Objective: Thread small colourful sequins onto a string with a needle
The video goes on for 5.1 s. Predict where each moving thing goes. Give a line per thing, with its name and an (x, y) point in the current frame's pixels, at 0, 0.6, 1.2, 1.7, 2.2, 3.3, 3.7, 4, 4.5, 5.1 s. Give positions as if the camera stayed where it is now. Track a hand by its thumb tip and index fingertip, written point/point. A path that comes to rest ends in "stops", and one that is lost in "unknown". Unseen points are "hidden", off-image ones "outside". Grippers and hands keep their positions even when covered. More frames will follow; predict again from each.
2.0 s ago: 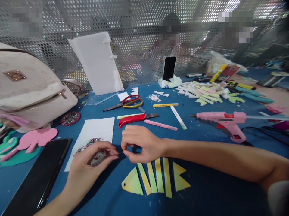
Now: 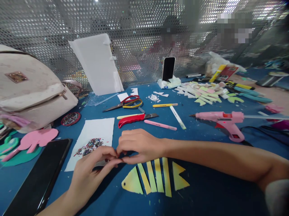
thin needle with clear thread: (121, 160) (120, 140) (123, 131) (120, 157) (118, 150) stops
left hand: (118, 157)/(115, 159) (120, 178)/(124, 185) (119, 166)/(125, 170) (115, 156)/(117, 159) (90, 130)/(89, 131) (89, 138)/(88, 140) (90, 139)/(88, 142) (91, 139)/(89, 142) (90, 137)/(88, 138) (92, 140)/(94, 139)
right hand: (120, 158)/(121, 157) (121, 137)/(122, 139) (127, 131)/(123, 133) (120, 156)/(121, 156) (119, 150)/(119, 151) stops

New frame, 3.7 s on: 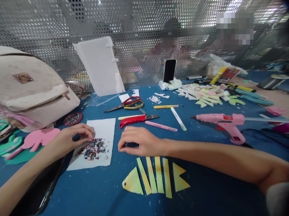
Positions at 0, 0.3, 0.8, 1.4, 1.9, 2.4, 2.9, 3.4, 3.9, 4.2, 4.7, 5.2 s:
thin needle with clear thread: (119, 151) (119, 151) (119, 150) (119, 151) (119, 151) (123, 131) (122, 152) stops
tiny sequin: hidden hidden hidden hidden hidden (112, 145) (115, 155) stops
left hand: (92, 139)/(90, 142) (92, 139)/(90, 142) (91, 137)/(89, 138) (93, 140)/(95, 139) (93, 136)/(93, 137) (110, 145)/(108, 146) (113, 154)/(112, 151) stops
right hand: (120, 150)/(121, 152) (120, 150)/(120, 152) (120, 150)/(121, 152) (120, 150)/(121, 152) (120, 150)/(121, 152) (124, 132)/(126, 133) (126, 148)/(128, 152) stops

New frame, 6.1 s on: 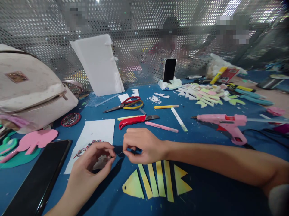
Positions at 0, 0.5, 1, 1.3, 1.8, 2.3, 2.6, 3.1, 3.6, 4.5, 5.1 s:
left hand: (112, 155)/(112, 150) (112, 155)/(112, 151) (112, 155)/(112, 151) (112, 156)/(112, 151) (111, 155)/(112, 152) (109, 156)/(122, 146) (108, 156)/(123, 142) (109, 156)/(123, 142) (109, 157)/(123, 143) (108, 157)/(122, 145) (107, 156)/(122, 145)
right hand: (126, 150)/(129, 154) (126, 150)/(129, 154) (126, 150)/(129, 154) (126, 150)/(129, 154) (126, 147)/(129, 150) (133, 140)/(135, 139) (136, 141)/(138, 140) (135, 141)/(137, 139) (134, 141)/(136, 140) (131, 143)/(131, 142) (125, 142)/(126, 140)

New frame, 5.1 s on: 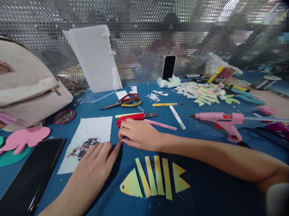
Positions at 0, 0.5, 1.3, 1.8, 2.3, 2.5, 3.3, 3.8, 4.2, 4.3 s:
left hand: (104, 155)/(120, 143) (105, 156)/(120, 143) (106, 155)/(121, 143) (112, 170)/(129, 166) (99, 148)/(106, 147) (88, 133)/(90, 134) (96, 141)/(95, 143) (97, 141)/(99, 143) stops
right hand: (123, 140)/(124, 138) (132, 131)/(133, 132) (130, 140)/(128, 138) (125, 139)/(125, 140) (126, 134)/(119, 136) (126, 135)/(115, 134) (124, 143)/(125, 143) stops

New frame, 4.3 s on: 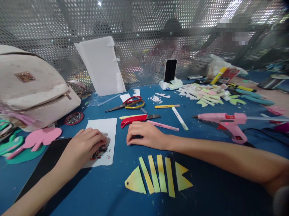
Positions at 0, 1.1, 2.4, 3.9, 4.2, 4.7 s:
thin needle with clear thread: hidden (123, 148) (123, 154) stops
left hand: (104, 141)/(105, 144) (118, 152)/(115, 149) (120, 155)/(117, 153) (119, 155)/(117, 154) stops
right hand: (128, 144)/(129, 145) (126, 147)/(127, 146) (125, 151)/(127, 152) stops

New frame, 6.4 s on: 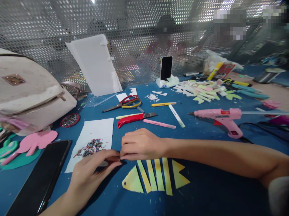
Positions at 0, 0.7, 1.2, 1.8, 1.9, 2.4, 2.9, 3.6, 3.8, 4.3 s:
thin needle with clear thread: (120, 158) (120, 161) (120, 161) (121, 140) (121, 139) (124, 127) (125, 129) (125, 140) (125, 143) (127, 150)
left hand: (119, 161)/(117, 157) (120, 164)/(115, 157) (121, 161)/(117, 157) (119, 139)/(117, 141) (119, 137)/(117, 139) (123, 127)/(120, 131) (125, 126)/(122, 128) (119, 150)/(122, 142) (122, 149)/(120, 142) (120, 148)/(118, 139)
right hand: (121, 157)/(123, 155) (122, 160)/(124, 157) (122, 159)/(123, 158) (122, 142)/(124, 141) (122, 141)/(124, 140) (130, 120)/(125, 131) (125, 130)/(126, 129) (124, 138)/(127, 140) (126, 141)/(130, 144) (130, 147)/(136, 151)

